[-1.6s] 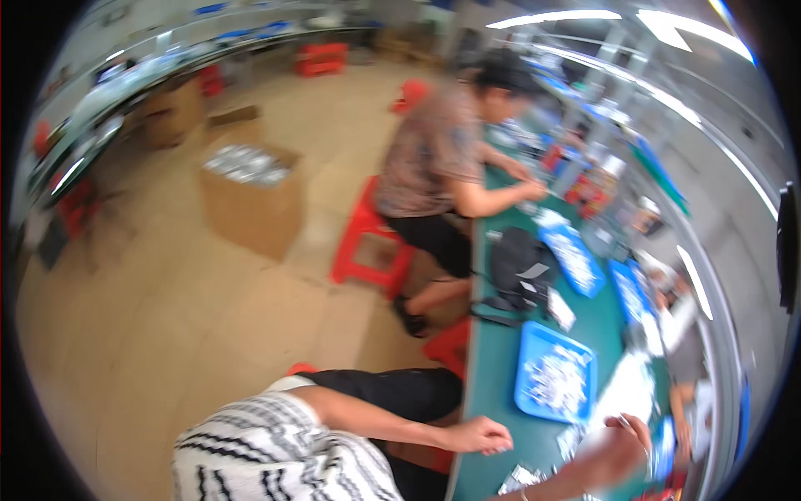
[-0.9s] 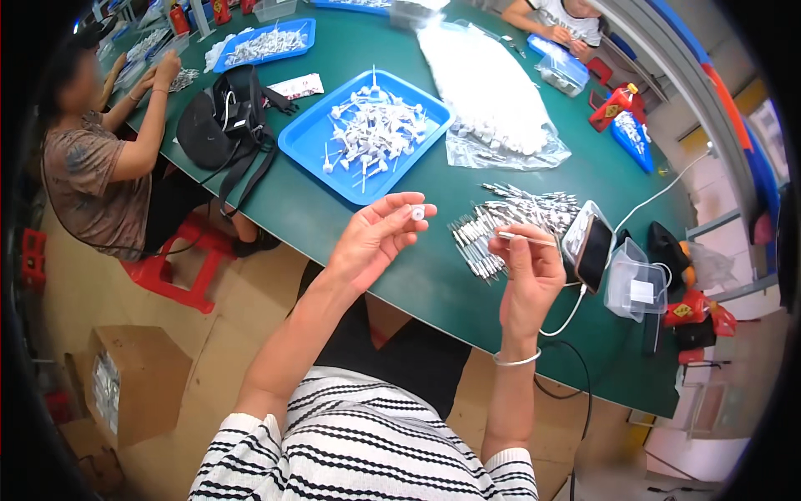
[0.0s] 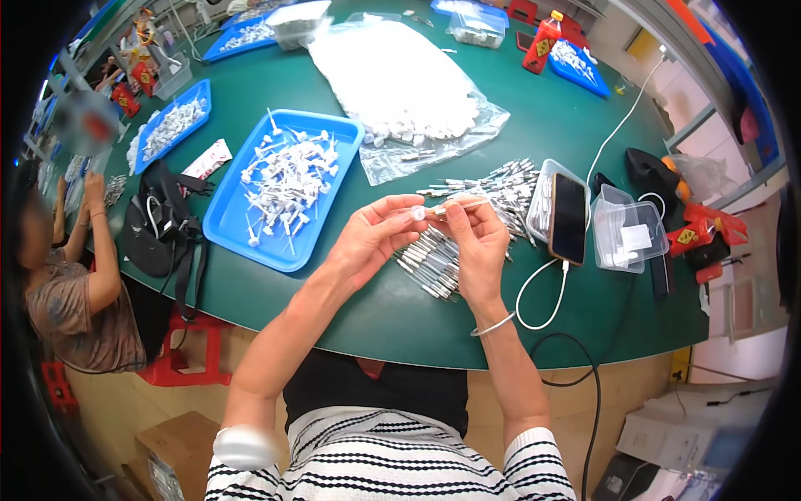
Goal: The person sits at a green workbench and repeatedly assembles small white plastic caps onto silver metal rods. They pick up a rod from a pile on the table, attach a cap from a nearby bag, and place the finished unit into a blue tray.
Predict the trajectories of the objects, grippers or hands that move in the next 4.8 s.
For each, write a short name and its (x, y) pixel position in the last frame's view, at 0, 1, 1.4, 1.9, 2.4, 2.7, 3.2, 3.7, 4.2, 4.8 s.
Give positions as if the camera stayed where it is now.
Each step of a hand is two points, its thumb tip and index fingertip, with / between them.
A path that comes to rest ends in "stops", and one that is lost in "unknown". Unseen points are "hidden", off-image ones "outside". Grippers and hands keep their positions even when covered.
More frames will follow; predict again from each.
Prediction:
silver metal rod: (458, 207) (442, 217) (440, 220) (442, 220) (444, 219) (445, 220) (464, 215) (457, 215) (453, 220) (451, 222)
left hand: (411, 215)/(419, 202) (409, 224)/(412, 221) (408, 220)/(410, 218) (409, 221)/(411, 219) (412, 221)/(412, 217) (412, 221)/(413, 216) (407, 215)/(421, 205) (408, 216)/(423, 211) stops
right hand: (453, 205)/(448, 206) (434, 220)/(429, 208) (431, 222)/(428, 209) (434, 223)/(430, 208) (436, 222)/(432, 208) (437, 222)/(433, 208) (454, 215)/(455, 209) (444, 218)/(445, 212) (438, 220)/(440, 215) (436, 223)/(439, 217)

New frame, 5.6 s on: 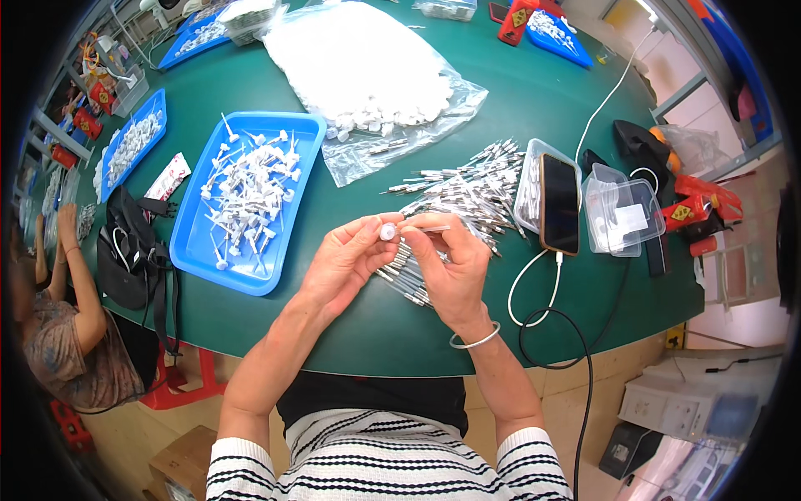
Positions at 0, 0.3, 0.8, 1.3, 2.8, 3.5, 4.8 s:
white plastic cap: (387, 232) (387, 232) (386, 233) (387, 234) (395, 231) (397, 231) (405, 232)
silver metal rod: (424, 229) (422, 230) (419, 228) (417, 231) (409, 235) (406, 237) hidden
left hand: (374, 220)/(397, 218) (375, 220)/(398, 219) (376, 221)/(397, 219) (379, 222)/(398, 221) (385, 235)/(392, 221) (391, 240)/(395, 223) (392, 248)/(387, 236)

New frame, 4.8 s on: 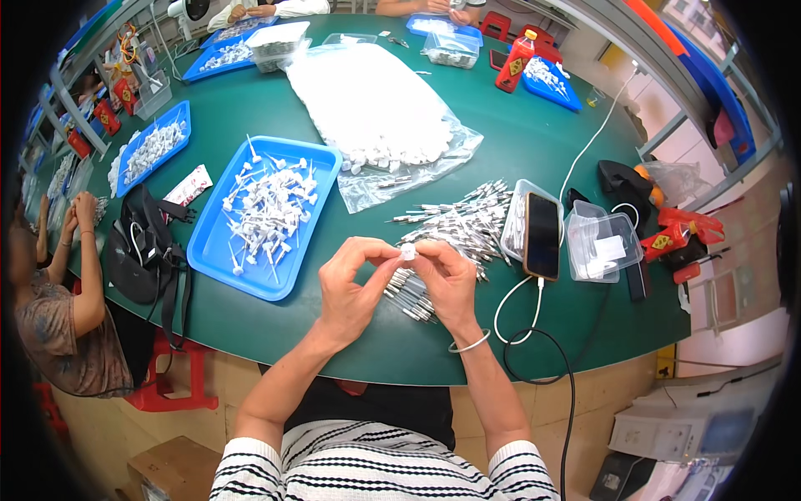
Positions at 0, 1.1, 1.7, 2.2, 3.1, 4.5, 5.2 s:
left hand: (397, 264)/(394, 252) (390, 257)/(387, 252) (386, 246)/(398, 267) (388, 248)/(398, 264) (262, 219)/(261, 227) (404, 209)/(404, 200) (405, 197)/(401, 189)
right hand: (411, 261)/(410, 249) (410, 262)/(416, 248) (410, 264)/(414, 252) (406, 265)/(412, 252) (429, 252)/(439, 229) (452, 242)/(442, 238) (456, 238)/(446, 236)

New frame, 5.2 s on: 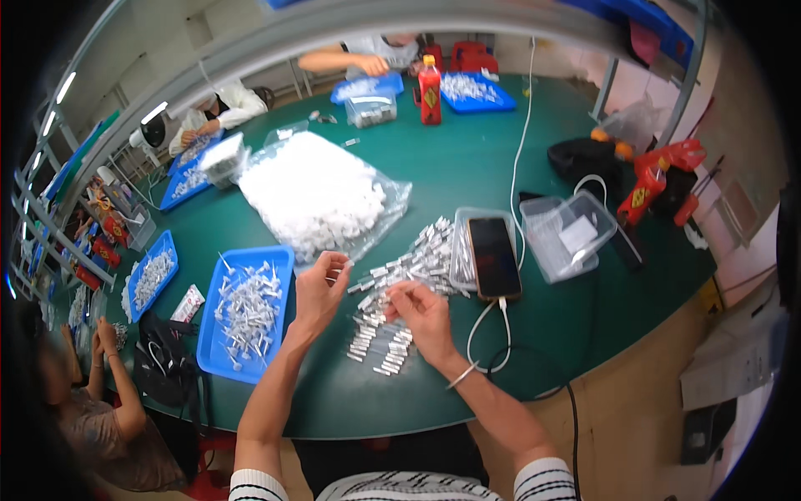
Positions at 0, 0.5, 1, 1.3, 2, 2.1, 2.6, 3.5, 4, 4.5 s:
white plastic cap: (349, 264) (363, 312) (370, 325) (365, 330) (363, 338) (363, 339) (361, 338) (362, 329) (361, 325) (360, 321)
silver metal rod: (392, 298) (387, 301) (389, 302) (382, 309) (376, 314) (376, 314) (376, 314) (378, 312) (393, 299) (394, 298)
left hand: (348, 270)/(343, 264) (359, 318)/(357, 308) (365, 326)/(368, 318) (358, 322)/(365, 324) (355, 324)/(362, 334) (355, 324)/(362, 334) (355, 325)/(362, 332) (357, 325)/(361, 329) (355, 322)/(358, 326) (354, 322)/(360, 313)
right hand: (393, 294)/(387, 294) (385, 300)/(377, 303) (382, 306)/(374, 304) (373, 316)/(367, 316) (368, 326)/(362, 318) (368, 326)/(362, 319) (368, 327)/(363, 320) (370, 321)/(366, 316) (387, 304)/(382, 299) (390, 301)/(386, 296)

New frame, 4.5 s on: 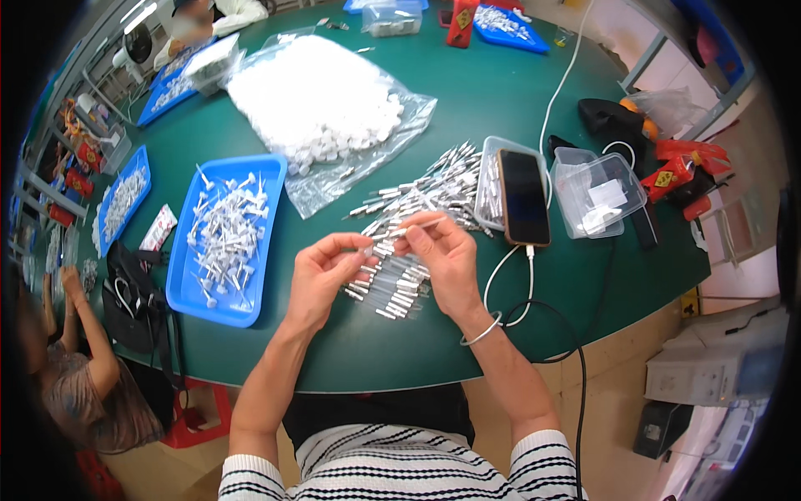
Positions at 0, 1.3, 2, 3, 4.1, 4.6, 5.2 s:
silver metal rod: (417, 228) (407, 237) (400, 245) stops
right hand: (412, 231)/(406, 225) (400, 243)/(394, 231) (393, 249)/(389, 237) (390, 252)/(386, 240) (390, 253)/(388, 241) stops

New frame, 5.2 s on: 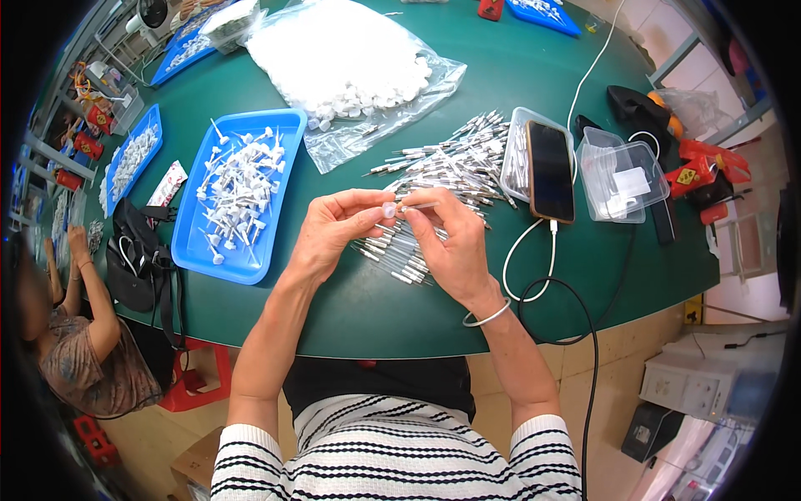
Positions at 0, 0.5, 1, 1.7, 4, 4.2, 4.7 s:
left hand: (381, 209)/(390, 197) (382, 211)/(390, 199) (382, 210)/(390, 199) (381, 211)/(389, 199) (390, 220)/(388, 205) (393, 224)/(390, 202) (397, 232)/(397, 210)
right hand: (412, 213)/(413, 204) (411, 213)/(412, 204) (410, 215)/(411, 205) (408, 217)/(409, 207) (404, 221)/(412, 222) (407, 221)/(404, 223) (409, 223)/(398, 227)

